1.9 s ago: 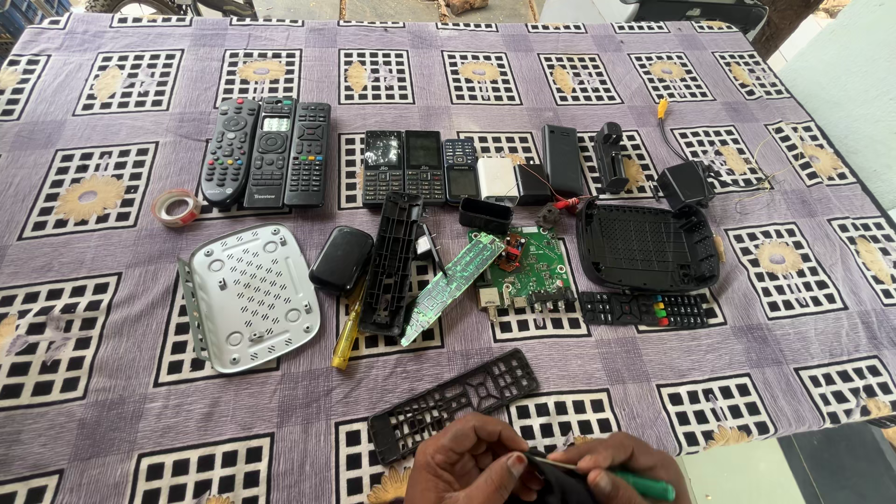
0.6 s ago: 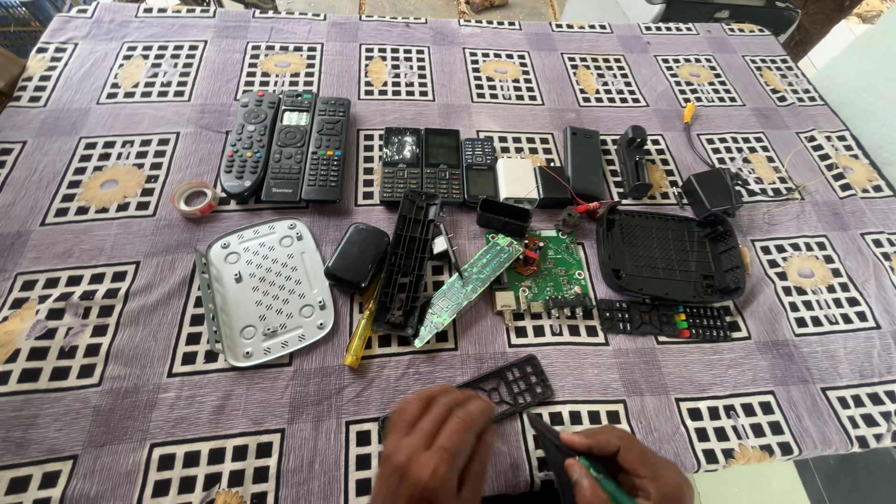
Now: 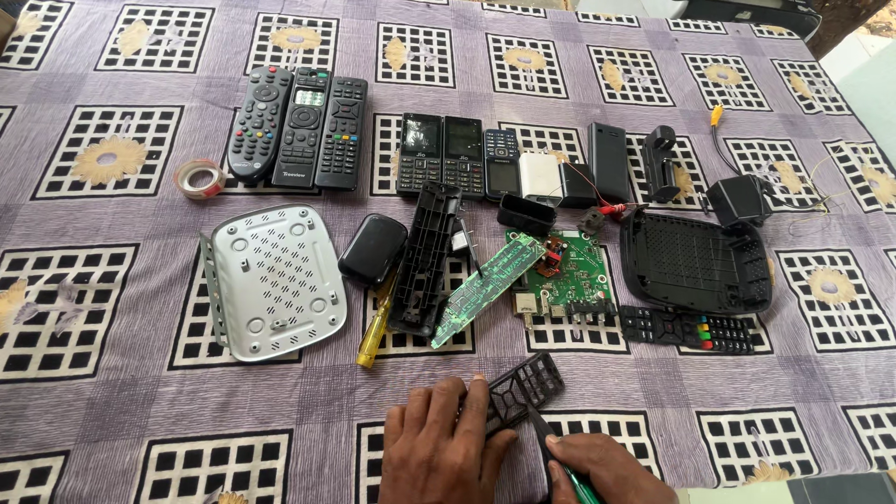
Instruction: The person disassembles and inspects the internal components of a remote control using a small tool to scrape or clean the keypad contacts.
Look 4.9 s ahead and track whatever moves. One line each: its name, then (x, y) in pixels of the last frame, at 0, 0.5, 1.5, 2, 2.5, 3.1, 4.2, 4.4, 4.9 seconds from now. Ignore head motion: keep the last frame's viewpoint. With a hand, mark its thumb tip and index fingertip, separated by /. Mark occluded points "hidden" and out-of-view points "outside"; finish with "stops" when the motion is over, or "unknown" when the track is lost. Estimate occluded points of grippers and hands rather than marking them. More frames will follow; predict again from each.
black remote front shell with button holes: (496, 406) (496, 403) (494, 409) (495, 406) (498, 407) (500, 409) (513, 408) stops
green-handled screwdriver: (577, 483) (566, 478) (551, 478) (561, 478) (597, 481) (607, 466) (627, 450) (628, 460) (608, 469)
black cleaning cloth: (546, 451) (539, 429) (530, 431) (533, 431) (554, 456) (564, 462) (583, 466) (581, 468) (564, 476)
left hand: (509, 440)/(478, 380) (508, 445)/(477, 383) (507, 450)/(473, 384) (509, 447)/(475, 383) (515, 450)/(477, 383) (517, 454)/(481, 387) (500, 428)/(493, 396) (501, 430)/(492, 399) (493, 428)/(496, 399)
right hand: (568, 478)/(556, 445) (544, 459)/(544, 430) (531, 453)/(533, 431) (540, 457)/(544, 434) (570, 457)/(569, 437) (573, 446)/(569, 429) (591, 435)/(578, 427) (593, 442)/(580, 429) (579, 449)/(566, 438)

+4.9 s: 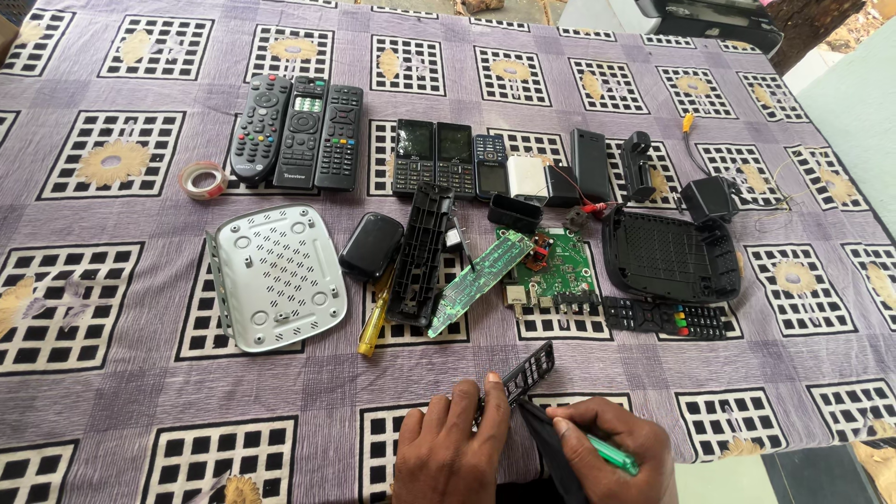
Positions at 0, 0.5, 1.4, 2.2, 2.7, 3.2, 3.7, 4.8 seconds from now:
black remote front shell with button holes: (508, 391) (505, 388) (516, 390) (513, 402) (510, 398) (500, 403) (500, 395) (492, 398)
green-handled screwdriver: (595, 444) (600, 443) (631, 414) (610, 432) (613, 421) (652, 408) (672, 421) (642, 461)
black cleaning cloth: (554, 452) (555, 447) (588, 429) (568, 436) (574, 436) (611, 425) (628, 432) (581, 477)
left hand: (488, 408)/(490, 381) (503, 423)/(488, 377) (492, 415)/(495, 394) (495, 430)/(492, 396) (500, 440)/(489, 394) (498, 448)/(474, 383) (512, 429)/(475, 382) (547, 468)/(541, 457)
right hand: (568, 427)/(556, 418) (572, 425)/(561, 416) (599, 397)/(588, 388) (585, 409)/(577, 398) (586, 402)/(577, 393) (618, 386)/(603, 383) (632, 398)/(609, 403) (615, 459)/(594, 434)

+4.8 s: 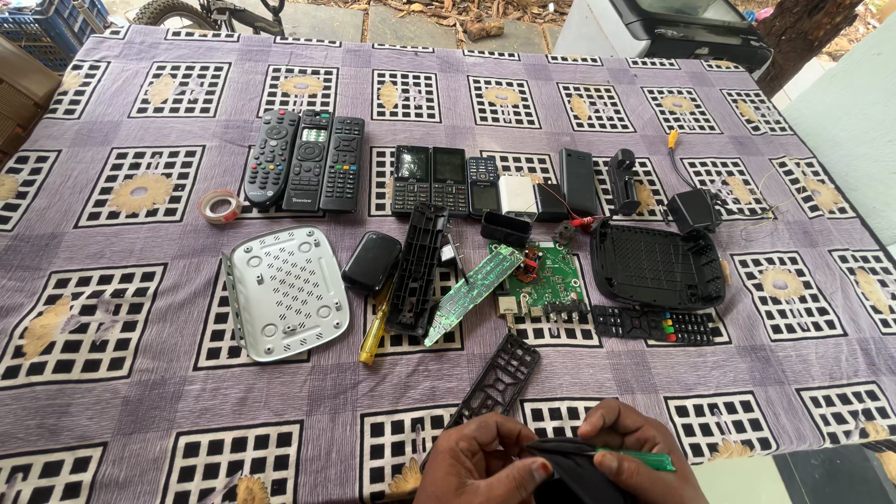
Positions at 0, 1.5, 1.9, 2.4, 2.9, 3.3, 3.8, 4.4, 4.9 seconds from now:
green-handled screwdriver: (633, 456) (620, 454) (615, 452) (607, 459) (602, 481) (591, 481) (624, 439) (577, 410) (568, 410)
black cleaning cloth: (573, 472) (569, 475) (568, 475) (562, 473) (555, 476) (556, 474) (591, 442) (569, 472) (562, 469)
left hand: (538, 461)/(533, 451) (513, 448)/(512, 444) (512, 452)/(511, 445) (523, 445)/(524, 443) (534, 463)/(523, 462) (550, 467)/(521, 463) (511, 440)/(462, 370) (493, 439)/(468, 377) (493, 434)/(467, 375)
right hand: (606, 454)/(588, 433) (606, 441)/(600, 440) (610, 436)/(598, 441) (597, 448)/(590, 450) (593, 470)/(586, 463) (589, 471)/(593, 467) (594, 423)/(597, 416) (549, 398)/(556, 385) (545, 400)/(550, 391)

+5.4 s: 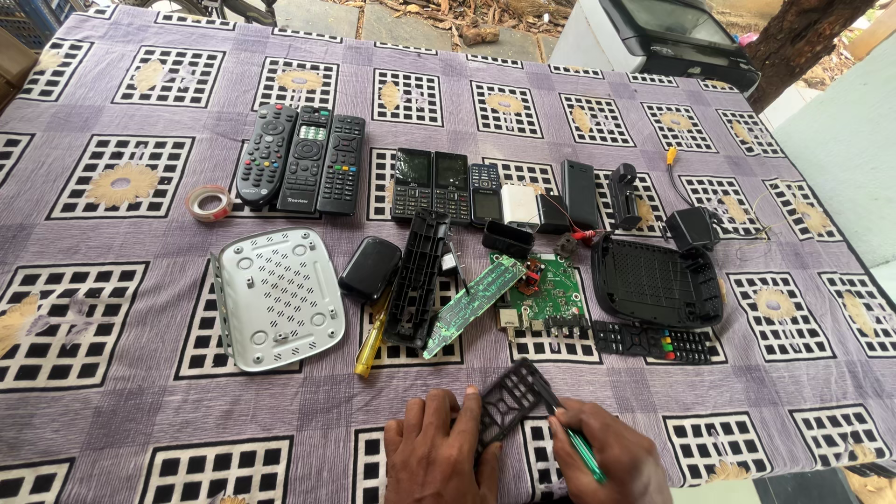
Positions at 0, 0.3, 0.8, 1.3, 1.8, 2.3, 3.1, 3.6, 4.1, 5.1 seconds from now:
green-handled screwdriver: (577, 444) (594, 448) (590, 442) (633, 430) (580, 439) (564, 434) (581, 430) (581, 434) (591, 417) (601, 422)
black cleaning cloth: (549, 400) (563, 406) (558, 400) (595, 433) (550, 394) (541, 385) (560, 472) (561, 479) (574, 464) (583, 466)
right hand: (553, 429)/(558, 421) (569, 424)/(575, 418) (569, 425)/(574, 419) (598, 414)/(601, 409) (556, 422)/(560, 414) (543, 415)/(549, 407) (554, 412)/(559, 408) (552, 421)/(556, 413) (562, 403)/(564, 399) (570, 406)/(573, 404)

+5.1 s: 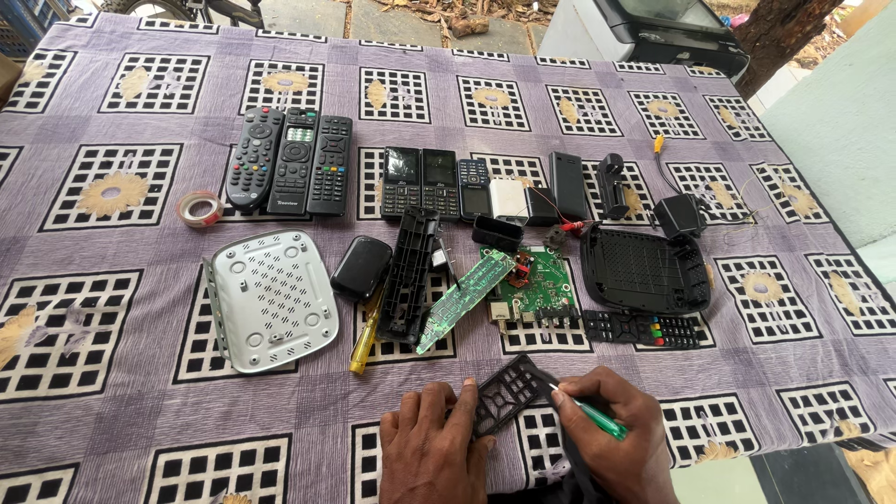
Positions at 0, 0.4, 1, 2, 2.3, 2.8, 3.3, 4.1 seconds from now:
black remote front shell with button holes: (484, 412) (481, 411) (501, 414) (492, 392) (495, 391) (499, 392) (496, 395) (501, 404)
green-handled screwdriver: (589, 412) (615, 431) (609, 453) (584, 463) (552, 450) (532, 464) (571, 440) (540, 476)
black cleaning cloth: (573, 455) (585, 451) (568, 452) (542, 450) (521, 448) (496, 423) (539, 446) (497, 423)
left hand: (487, 448)/(469, 386) (485, 448)/(464, 380) (488, 443)/(483, 395) (474, 469)/(438, 423) (475, 473)/(431, 440) (474, 468)/(434, 436) (468, 467)/(433, 436) (477, 469)/(446, 417)
right hand: (559, 397)/(562, 395) (585, 416)/(587, 409) (577, 436)/(583, 435) (554, 446)/(559, 441) (525, 437)/(527, 431) (506, 448)/(510, 442) (540, 428)/(541, 420) (510, 458)/(513, 450)

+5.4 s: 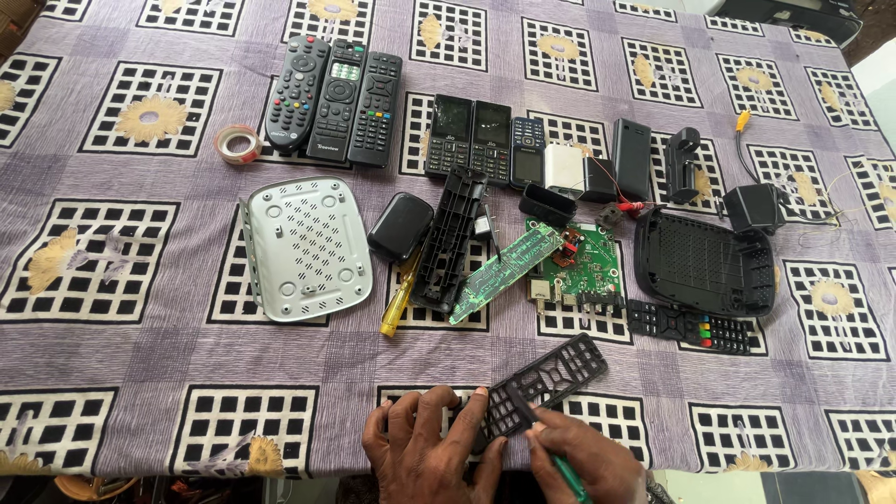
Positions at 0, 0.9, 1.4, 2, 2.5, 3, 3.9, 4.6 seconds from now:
green-handled screwdriver: (561, 466) (592, 415) (592, 410) (593, 411) (591, 408) (591, 409) (590, 438) (615, 460)
black cleaning cloth: (524, 412) (586, 460) (587, 462) (591, 464) (590, 463) (589, 464) (573, 486) (573, 483)
right hand: (533, 440)/(536, 435) (565, 418)/(567, 418) (563, 409)/(561, 406) (564, 410)/(565, 410) (563, 406)/(562, 406) (564, 409)/(563, 407) (559, 434)/(564, 427) (583, 455)/(586, 444)

